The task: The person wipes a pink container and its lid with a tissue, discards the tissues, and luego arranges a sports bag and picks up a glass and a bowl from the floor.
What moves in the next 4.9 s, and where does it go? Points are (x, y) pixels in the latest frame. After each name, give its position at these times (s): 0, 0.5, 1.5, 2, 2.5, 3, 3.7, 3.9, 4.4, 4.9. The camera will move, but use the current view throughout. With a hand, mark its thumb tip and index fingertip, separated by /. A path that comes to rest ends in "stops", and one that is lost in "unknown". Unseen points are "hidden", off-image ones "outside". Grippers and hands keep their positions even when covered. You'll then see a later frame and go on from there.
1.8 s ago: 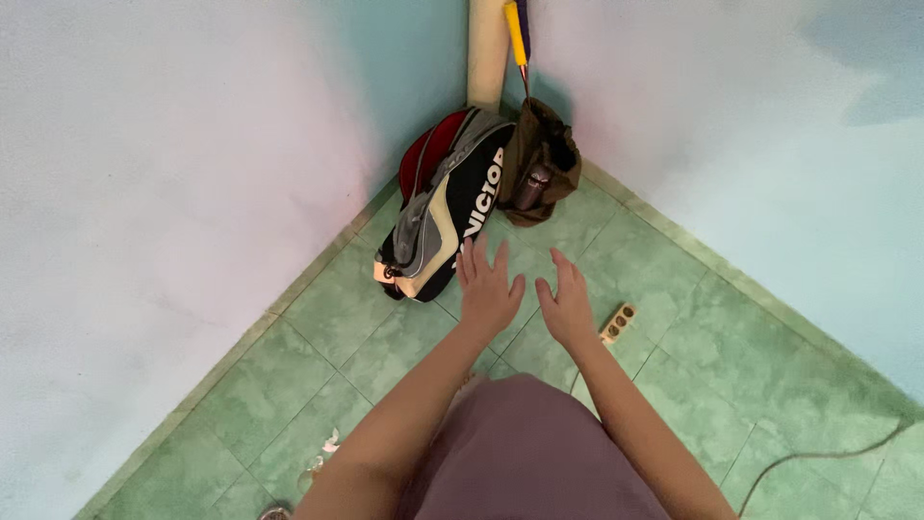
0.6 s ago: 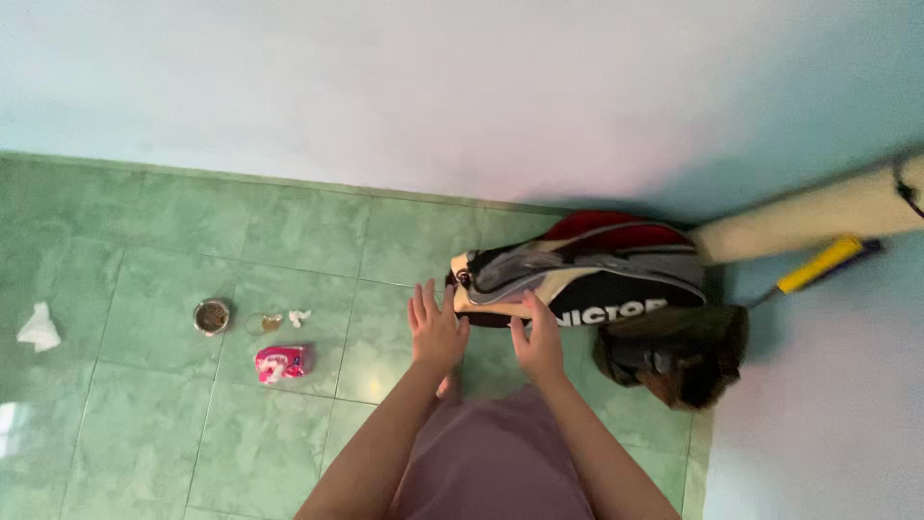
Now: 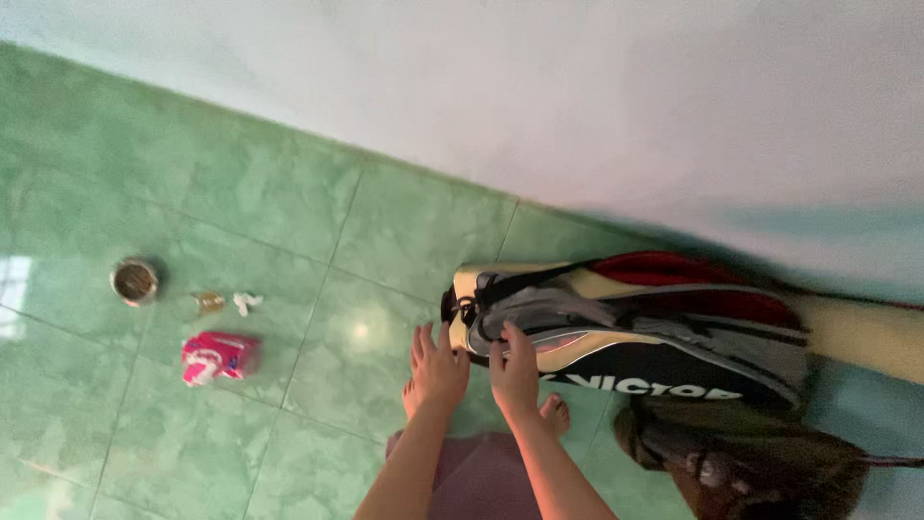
black and cream Victor sports bag: (624, 329) (605, 321) (585, 350) (616, 357) (650, 359) (704, 363) (737, 380) (742, 381) (743, 367) (594, 354)
left hand: (461, 351)/(442, 323) (425, 320)/(406, 318) (535, 403)/(522, 408) (620, 475)/(601, 406) (601, 387)/(618, 370) (749, 395)/(786, 386) (737, 365)/(773, 303) (687, 436)/(708, 366) (665, 405)/(663, 340) (627, 419)/(602, 356)
right hand: (495, 342)/(506, 323) (456, 337)/(466, 319) (541, 416)/(574, 407) (682, 427)/(684, 439) (754, 467)/(743, 470) (779, 478)/(759, 474) (784, 456)/(770, 453) (785, 465)/(771, 457) (748, 451)/(797, 459) (686, 463)/(740, 474)

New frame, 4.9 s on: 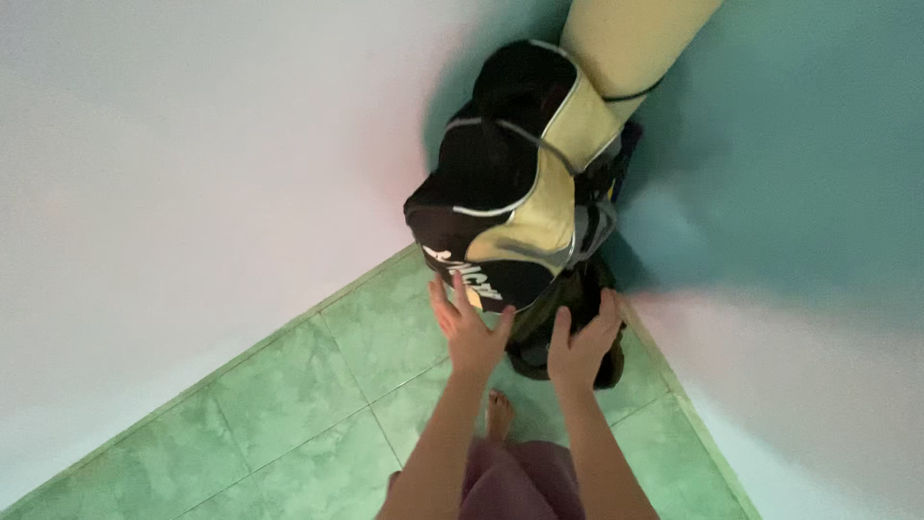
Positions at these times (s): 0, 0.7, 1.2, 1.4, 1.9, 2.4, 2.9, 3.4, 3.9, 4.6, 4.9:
olive bag holding rackets: (563, 329) (563, 329) (532, 386) (538, 398) (544, 417) (525, 407) (578, 419) (579, 373) (589, 357) (605, 356) (576, 342)
left hand: (511, 308)/(456, 271) (537, 385)/(516, 364) (562, 401)/(528, 384) (559, 410)/(541, 403) (481, 426)/(471, 403) (494, 436)/(494, 412) (561, 475)/(573, 438) (540, 410)/(534, 395) (573, 387)/(563, 373) (584, 394)/(563, 357) (568, 398)/(553, 359)
right hand: (563, 310)/(604, 291) (592, 358)/(611, 334) (567, 374)/(587, 342) (588, 387)/(594, 367) (613, 388)/(600, 373) (588, 360)/(585, 360) (640, 395)/(667, 413) (626, 315)/(651, 322) (621, 281)/(621, 279) (637, 385)/(652, 378) (587, 339)/(583, 323)

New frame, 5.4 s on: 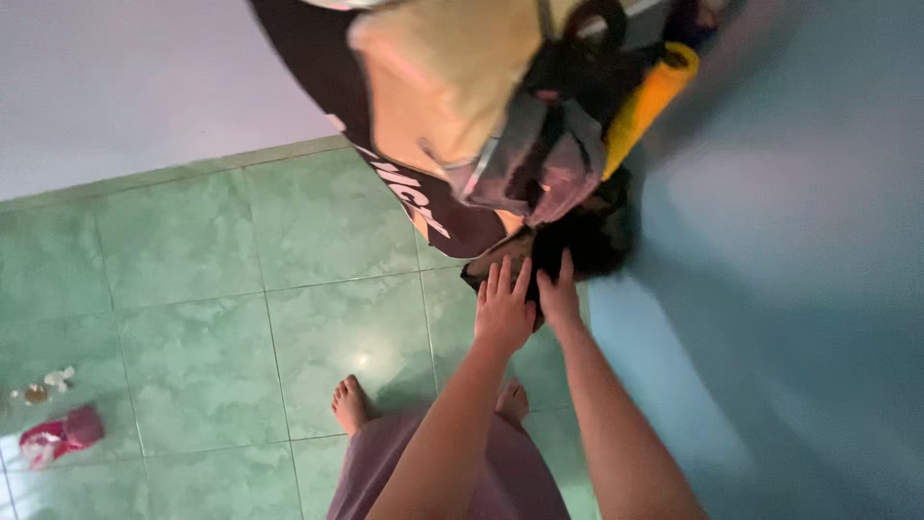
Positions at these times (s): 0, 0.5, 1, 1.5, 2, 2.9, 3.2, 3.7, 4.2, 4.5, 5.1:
olive bag holding rackets: (556, 248) (619, 270) (619, 270) hidden hidden hidden hidden hidden hidden hidden hidden
pink tissue pack: (61, 435) (61, 435) (61, 435) (61, 435) (61, 435) (61, 435) (61, 435) (61, 435) (199, 449) (228, 437) (222, 439)
small crumpled white tissue: (59, 378) (59, 378) (59, 378) (59, 378) (59, 378) (59, 378) (59, 378) (59, 378) (247, 377) (244, 396) (253, 429)
left hand: (530, 305)/(526, 259) (452, 353)/(408, 315) (319, 448)/(240, 452) outside outside outside outside (235, 441)/(234, 450) (283, 415)/(288, 427) (292, 413)/(297, 418) (275, 424)/(278, 430)
right hand: (542, 274)/(567, 254) (448, 350)/(455, 301) (303, 473)/(252, 434) outside outside outside outside (171, 411)/(143, 415) (281, 364)/(269, 366) (263, 382)/(257, 385) (253, 401)/(247, 404)

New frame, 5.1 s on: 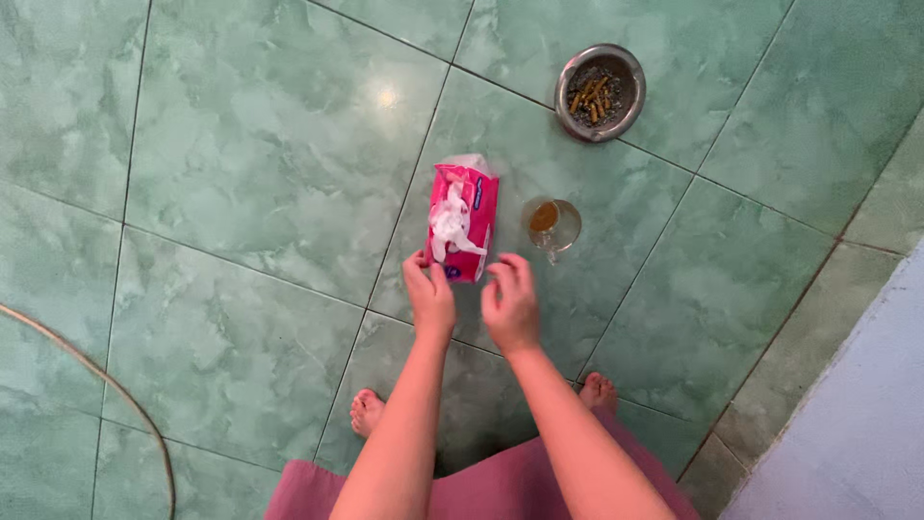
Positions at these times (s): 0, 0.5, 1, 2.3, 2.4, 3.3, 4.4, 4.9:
glass mug of tea: (552, 224) (547, 222) (542, 194) (263, 323) outside hidden hidden hidden
metal ashtray bowl: (599, 92) (599, 92) (599, 92) (729, 241) outside hidden hidden hidden
left hand: (436, 264)/(425, 257) (528, 262)/(520, 254) (532, 217)/(529, 200) (219, 408)/(289, 377) outside unknown
right hand: (493, 282)/(494, 267) (551, 245)/(546, 256) (565, 223)/(561, 224) (765, 354)/(744, 358) outside unknown

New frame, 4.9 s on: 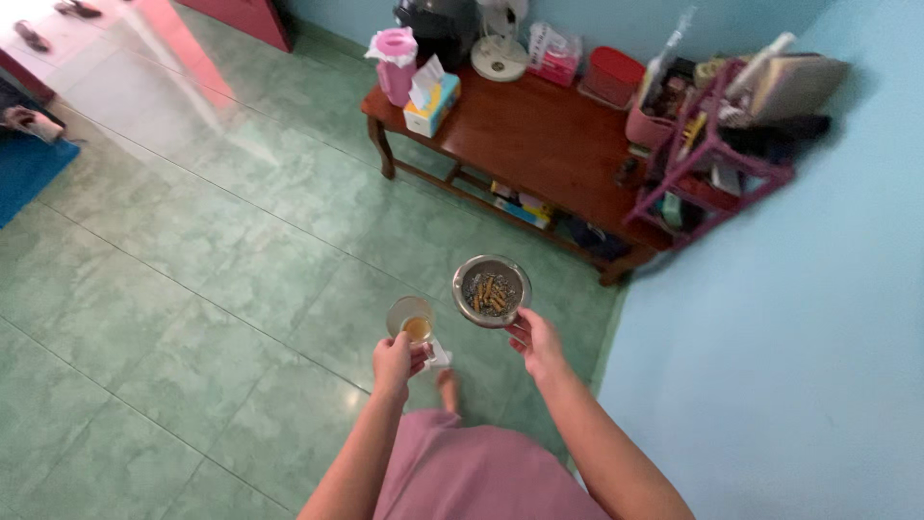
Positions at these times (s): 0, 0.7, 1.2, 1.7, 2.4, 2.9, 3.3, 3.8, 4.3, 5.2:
glass mug of tea: (410, 319) (425, 219) (445, 219) (445, 237) (439, 252) (443, 249) (440, 239) (439, 231) (439, 237) (437, 225)
metal ashtray bowl: (491, 290) (482, 204) (488, 191) (480, 204) (460, 222) (454, 211) (452, 217) (452, 217) stops
left hand: (404, 336)/(408, 339) (421, 225)/(421, 232) (444, 225)/(440, 230) (444, 239)/(439, 245) (438, 254)/(434, 258) (443, 252)/(438, 258) (440, 242)/(436, 247) (439, 233)/(436, 238) (440, 239)/(435, 244) (443, 227)/(429, 234)
right hand: (523, 313)/(517, 316) (508, 218)/(505, 221) (509, 197)/(506, 201) (493, 214)/(491, 217) (475, 233)/(475, 237) (456, 232)/(455, 238) (463, 235)/(463, 239) (470, 227)/(467, 231) (455, 230)/(454, 235) (449, 224)/(449, 226)

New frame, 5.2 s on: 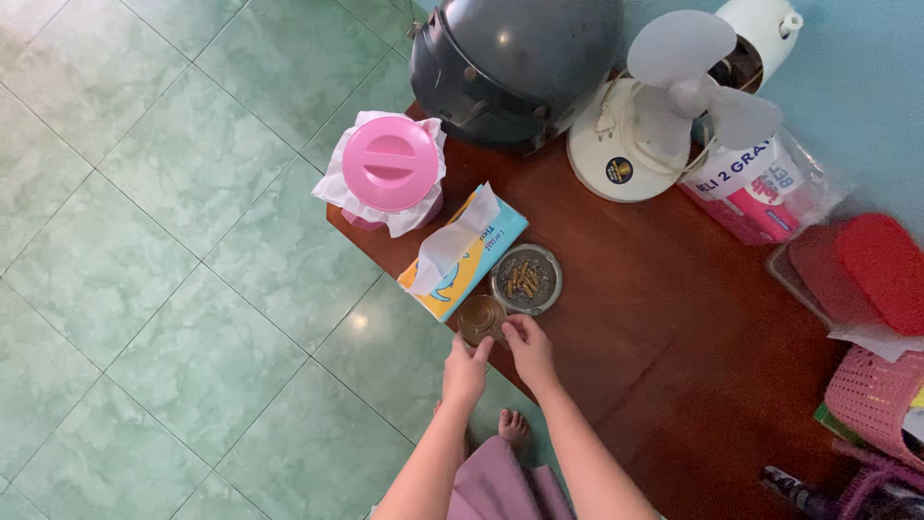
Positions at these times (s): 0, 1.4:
left hand: (489, 341)/(460, 331) (591, 267)/(497, 176)
right hand: (506, 326)/(506, 321) (612, 277)/(695, 167)

